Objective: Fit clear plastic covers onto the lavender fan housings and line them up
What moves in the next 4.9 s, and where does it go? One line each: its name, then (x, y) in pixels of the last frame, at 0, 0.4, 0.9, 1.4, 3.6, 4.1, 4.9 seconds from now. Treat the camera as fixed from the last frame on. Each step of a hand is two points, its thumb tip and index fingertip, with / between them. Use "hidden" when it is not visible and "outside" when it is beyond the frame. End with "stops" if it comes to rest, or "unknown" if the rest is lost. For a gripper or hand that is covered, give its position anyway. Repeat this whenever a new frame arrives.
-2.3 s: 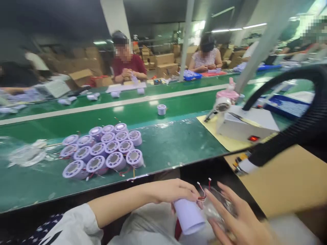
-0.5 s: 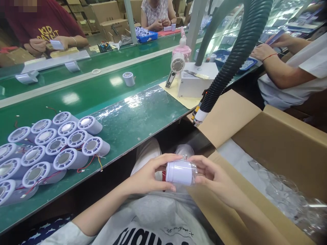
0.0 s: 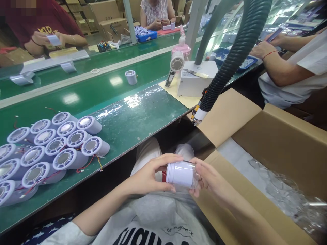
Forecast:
lavender fan housing: (180, 174) (181, 175) (180, 174) (182, 177) hidden (113, 85) (113, 85)
lavender fan housing: (89, 125) (89, 125) (89, 125) (89, 125) (89, 125) (89, 126) (168, 170)
clear plastic cover: (188, 175) (189, 177) (187, 175) (187, 178) hidden (115, 88) (115, 88)
right hand: (193, 162)/(188, 173) (189, 158)/(185, 189) (190, 187)/(187, 169) (189, 189)/(181, 165) unknown

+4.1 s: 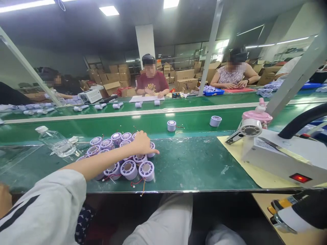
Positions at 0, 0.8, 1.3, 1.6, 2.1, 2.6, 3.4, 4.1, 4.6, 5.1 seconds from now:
lavender fan housing: (150, 148) outside outside outside outside outside outside (273, 231) (279, 237) outside
left hand: (159, 151)/(147, 148) outside outside outside outside outside outside/(258, 223) (266, 225)/(264, 206) (285, 239)/(280, 214) outside/(258, 215)

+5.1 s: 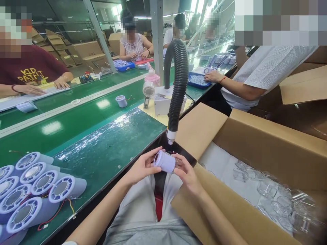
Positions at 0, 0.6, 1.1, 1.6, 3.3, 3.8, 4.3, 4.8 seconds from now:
lavender fan housing: (165, 161) (159, 203) (158, 210) (159, 214) hidden (88, 119) stops
lavender fan housing: (67, 189) (67, 189) (67, 189) (67, 189) hidden (66, 194) (132, 209) (149, 215)
clear plastic cover: (172, 164) (168, 203) (166, 212) (167, 216) hidden (88, 122) stops
clear plastic cover: hidden hidden hidden hidden hidden hidden (157, 189) (165, 182)
left hand: (163, 169)/(164, 147) (157, 231)/(163, 182) (155, 239)/(162, 187) outside/(163, 200) unknown
right hand: (174, 169)/(173, 157) (177, 215)/(170, 188) (172, 199)/(169, 193) (172, 189)/(168, 225) unknown

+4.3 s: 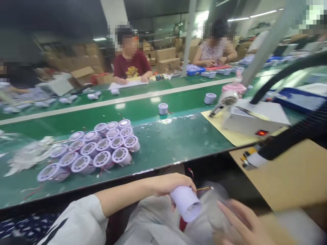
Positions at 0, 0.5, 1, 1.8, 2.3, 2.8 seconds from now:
lavender fan housing: (185, 202) (202, 221) (214, 213) (223, 219) (224, 223) (224, 224)
clear plastic cover: (214, 203) (221, 202) (225, 220) (231, 227) (233, 230) (233, 233)
left hand: (192, 183)/(193, 195) (213, 216)/(214, 227) outside/(222, 205) outside/(232, 204) outside/(236, 207) outside/(235, 207)
right hand: (217, 217)/(210, 196) (230, 227)/(214, 212) (237, 215)/(231, 232) (233, 243)/(229, 210) (244, 241)/(234, 215) (245, 219)/(229, 227)

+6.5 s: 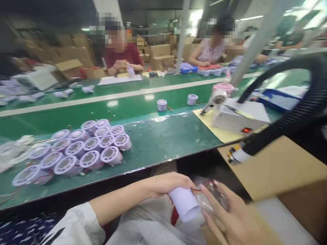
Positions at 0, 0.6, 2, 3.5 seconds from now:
lavender fan housing: (184, 203) (195, 203) (207, 214) (207, 212)
clear plastic cover: hidden (212, 197) (217, 219) (216, 220)
left hand: (192, 188)/(196, 195) (203, 200)/(204, 200) (204, 240)/(217, 200) (205, 233)/(210, 197)

